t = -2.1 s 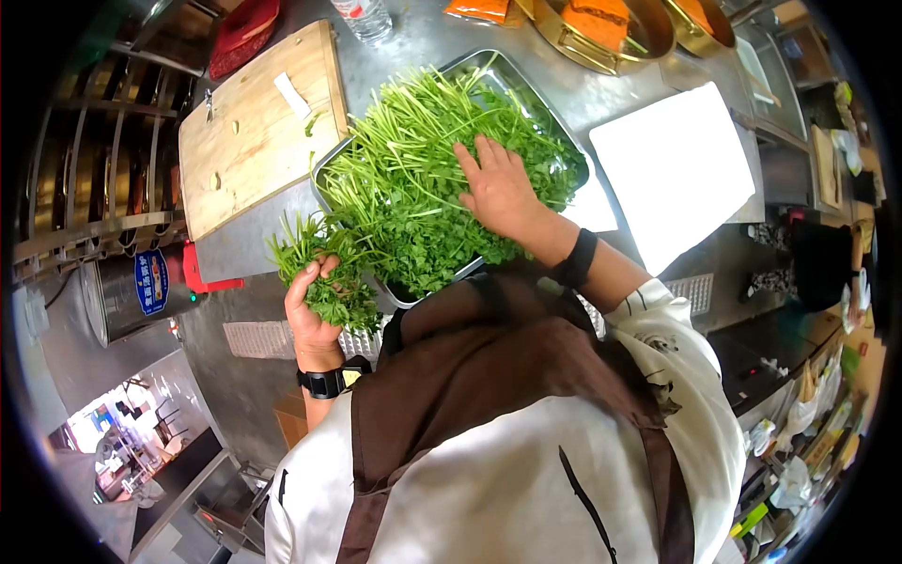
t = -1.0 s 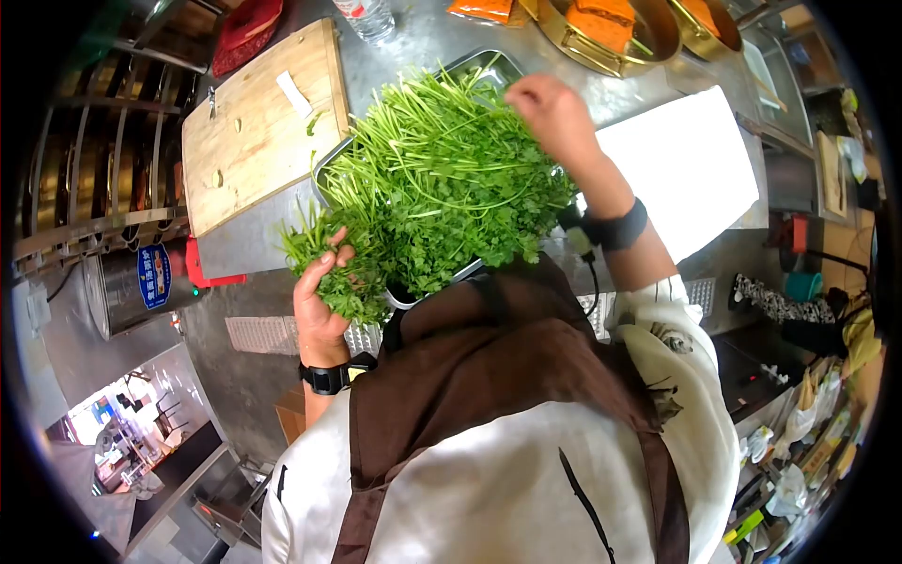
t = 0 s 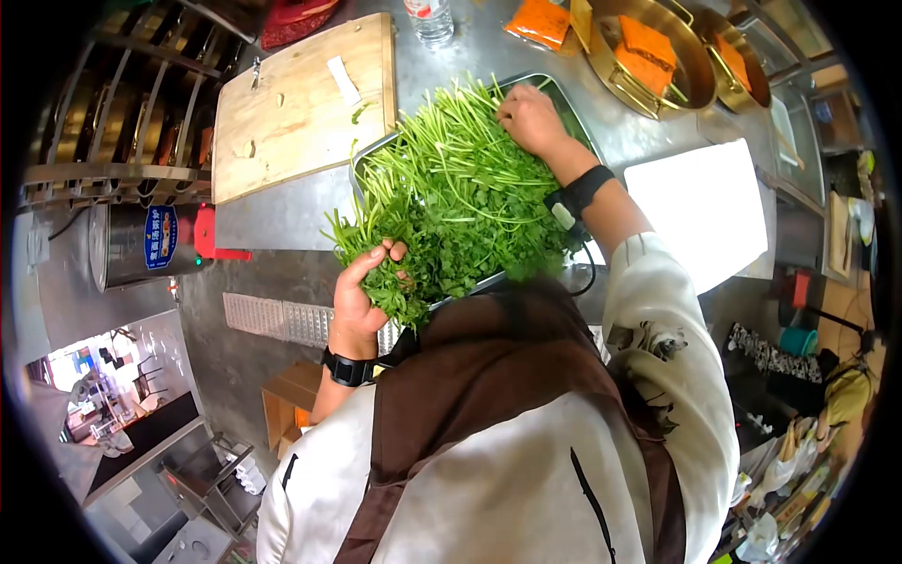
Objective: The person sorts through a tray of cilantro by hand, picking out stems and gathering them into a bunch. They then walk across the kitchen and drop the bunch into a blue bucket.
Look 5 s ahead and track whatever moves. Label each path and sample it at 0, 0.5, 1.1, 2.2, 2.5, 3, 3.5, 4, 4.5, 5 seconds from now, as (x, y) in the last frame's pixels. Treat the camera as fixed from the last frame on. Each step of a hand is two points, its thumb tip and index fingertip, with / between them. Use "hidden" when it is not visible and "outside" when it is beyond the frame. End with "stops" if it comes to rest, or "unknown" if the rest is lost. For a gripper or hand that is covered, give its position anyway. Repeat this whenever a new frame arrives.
small bunch of cilantro: (383, 268) (399, 256) (439, 263) (417, 247) (406, 245) (385, 256) (394, 255) (387, 258) (393, 258) (416, 262)
large pile of cilantro: (465, 190) (465, 190) (465, 190) (465, 190) (465, 190) (484, 188) stops
left hand: (376, 247)/(385, 240) (394, 231)/(411, 216) (433, 211)/(446, 202) (400, 209)/(412, 206) (397, 208)/(401, 207) (377, 222)/(383, 220) (391, 220)/(395, 217) (385, 224)/(392, 223) (395, 228)/(405, 220) (411, 229)/(422, 216)
right hand: (506, 116)/(501, 113) (539, 104)/(540, 104) (451, 232)/(446, 221) (446, 220)/(443, 200) (524, 191)/(534, 151) (570, 150)/(584, 131) (497, 212)/(494, 191) (522, 188)/(522, 181) (575, 152)/(575, 153) (447, 248)/(440, 230)

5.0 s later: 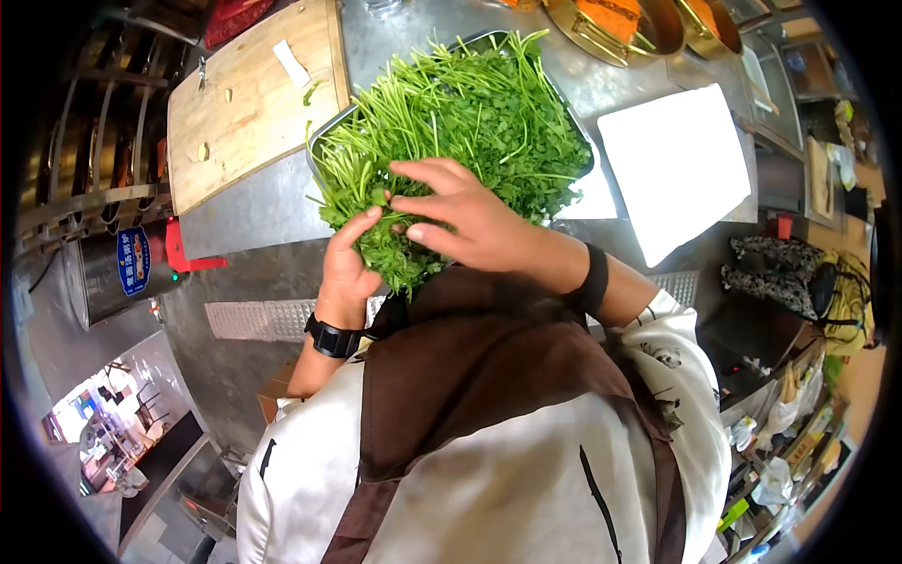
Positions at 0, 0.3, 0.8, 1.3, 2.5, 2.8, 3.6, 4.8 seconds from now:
small bunch of cilantro: (386, 240) (358, 241) (357, 242) (386, 236) (345, 236) (339, 237) (355, 238) (376, 237)
large pile of cilantro: (454, 138) (454, 138) (454, 138) (454, 138) (446, 157) (459, 142) stops
left hand: (377, 204)/(386, 189) (341, 208)/(355, 198) (350, 209)/(363, 195) (379, 194)/(391, 189) (340, 204)/(348, 198) (334, 203)/(343, 198) (354, 204)/(369, 193) (389, 208)/(395, 196)
right hand: (417, 220)/(407, 201) (496, 146)/(497, 138) (532, 121)/(532, 122) (416, 226)/(417, 217) (538, 106)/(540, 89) (503, 130)/(505, 115) (495, 127)/(490, 130) (385, 183)/(389, 188)

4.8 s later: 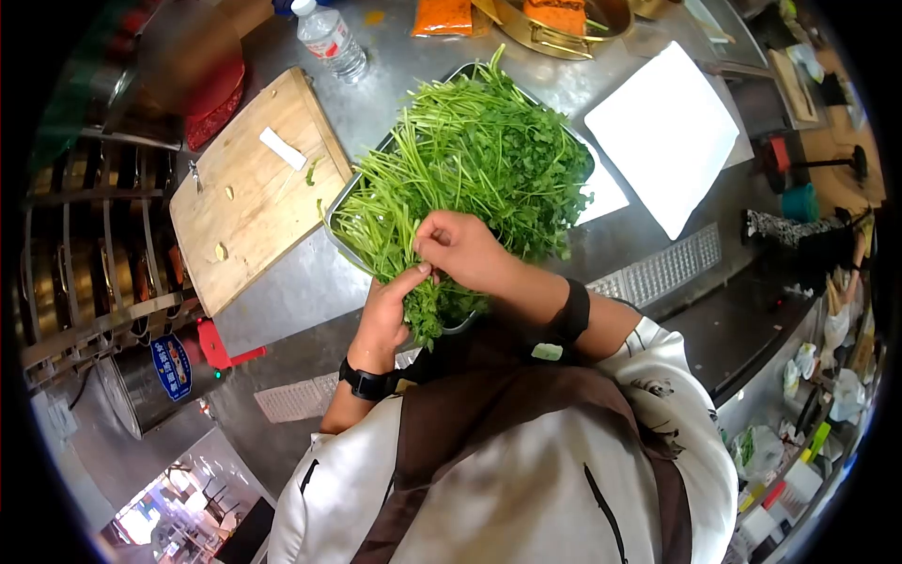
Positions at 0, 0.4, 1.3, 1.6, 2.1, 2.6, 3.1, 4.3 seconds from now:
small bunch of cilantro: (420, 293) (397, 281) (330, 323) (369, 330) (288, 337) (335, 321) (331, 317) (305, 325)
large pile of cilantro: (465, 172) (465, 172) (465, 172) (465, 172) (465, 172) (465, 172) (465, 172) (439, 172)
left hand: (425, 264)/(426, 250) (424, 274)/(424, 269) (312, 308)/(301, 270) (374, 307)/(367, 277) (267, 331)/(277, 320) (324, 300)/(335, 288) (319, 301)/(325, 293) (286, 311)/(291, 303)
right hand: (415, 242)/(419, 245) (450, 189)/(458, 191) (535, 155)/(527, 152) (363, 292)/(355, 281) (421, 200)/(426, 200) (349, 304)/(336, 289) (442, 303)/(419, 249) (468, 234)/(446, 193)

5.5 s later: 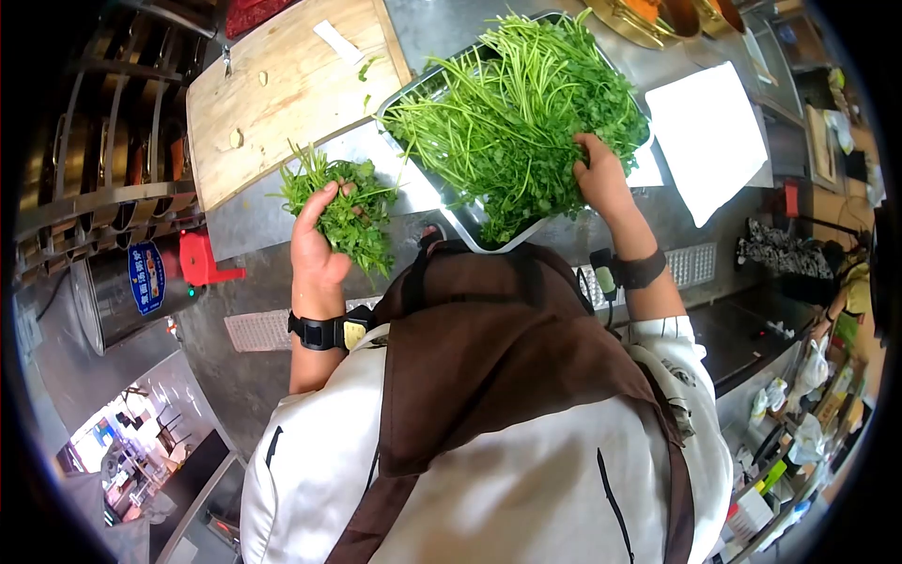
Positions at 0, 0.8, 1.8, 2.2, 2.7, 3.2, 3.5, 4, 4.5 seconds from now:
small bunch of cilantro: (342, 209) (342, 213) (365, 246) (386, 229) (374, 235) (346, 238) (339, 230) (342, 214) (334, 211)
left hand: (328, 182)/(338, 176) (332, 187)/(340, 182) (380, 234)/(385, 230) (406, 219)/(419, 214) (384, 211)/(397, 206) (345, 213)/(358, 206) (338, 206)/(351, 199) (344, 196)/(362, 184) (321, 190)/(327, 180)
right hand: (579, 157)/(579, 133) (488, 236)/(486, 195) (435, 116)/(437, 112) (452, 73)/(452, 75) (414, 169)/(406, 166) (417, 156)/(420, 141) (416, 160)/(425, 149) (406, 125)/(413, 124) (392, 163)/(384, 149)

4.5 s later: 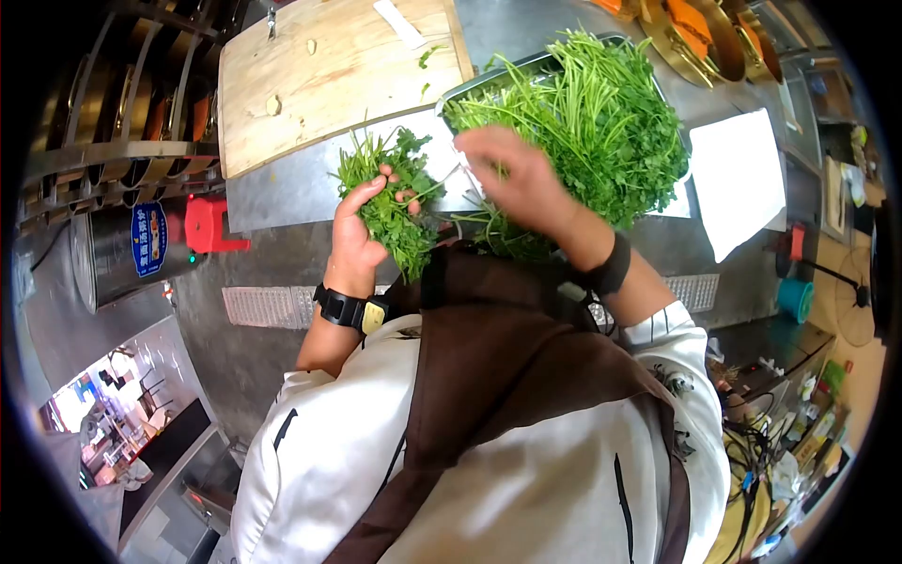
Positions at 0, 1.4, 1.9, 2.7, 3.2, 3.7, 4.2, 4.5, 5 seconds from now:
small bunch of cilantro: (389, 200) (419, 140) (419, 118) (415, 126) (415, 131) (410, 145) (472, 166) (501, 199) (550, 232)
left hand: (378, 176)/(385, 166) (430, 114)/(438, 106) (435, 96)/(441, 89) (431, 106)/(437, 99) (425, 108)/(432, 104) (419, 123)/(425, 116) (484, 157)/(505, 139) (511, 158)/(516, 148) (559, 182)/(559, 170)
right hand: (467, 162)/(462, 146) (579, 159)/(583, 157) (653, 147)/(647, 143) (591, 168)/(594, 184) (599, 131)/(592, 128) (561, 126)/(556, 122) (512, 176)/(519, 153) (571, 213)/(578, 176) (695, 193)/(694, 194)

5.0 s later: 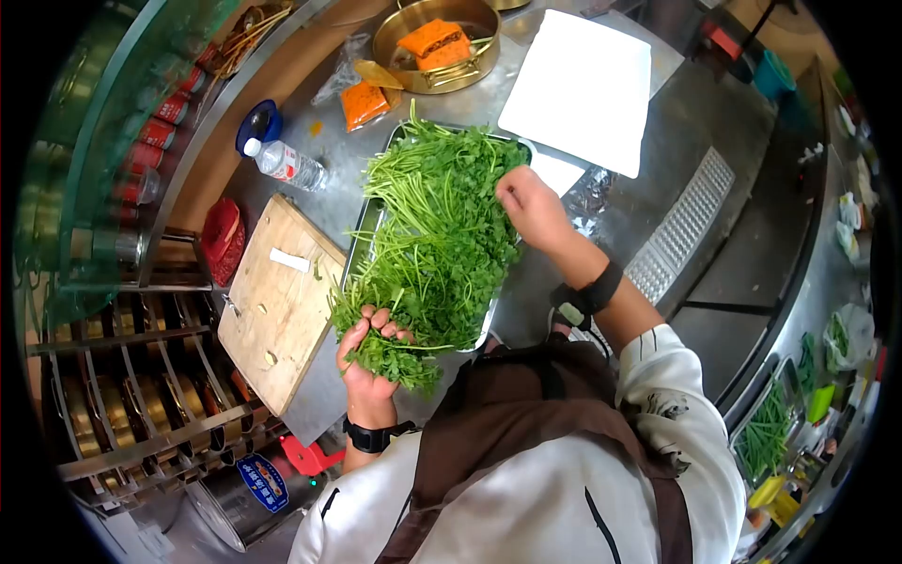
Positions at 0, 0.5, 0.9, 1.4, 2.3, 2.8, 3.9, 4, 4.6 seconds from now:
small bunch of cilantro: (388, 348) (485, 341) (598, 288) (705, 286) (797, 340) (810, 236) (814, 129) (808, 122) (809, 74)
left hand: (360, 322)/(362, 311) (495, 364)/(462, 285) (620, 297)/(614, 247) (704, 284)/(713, 271) (801, 338)/(802, 334) (820, 228)/(820, 234) (807, 108)/(810, 120) (799, 99)/(802, 109) (809, 60)/(809, 71)
right hand: (505, 186)/(507, 186) (462, 307)/(464, 300) (667, 263)/(669, 216) unknown

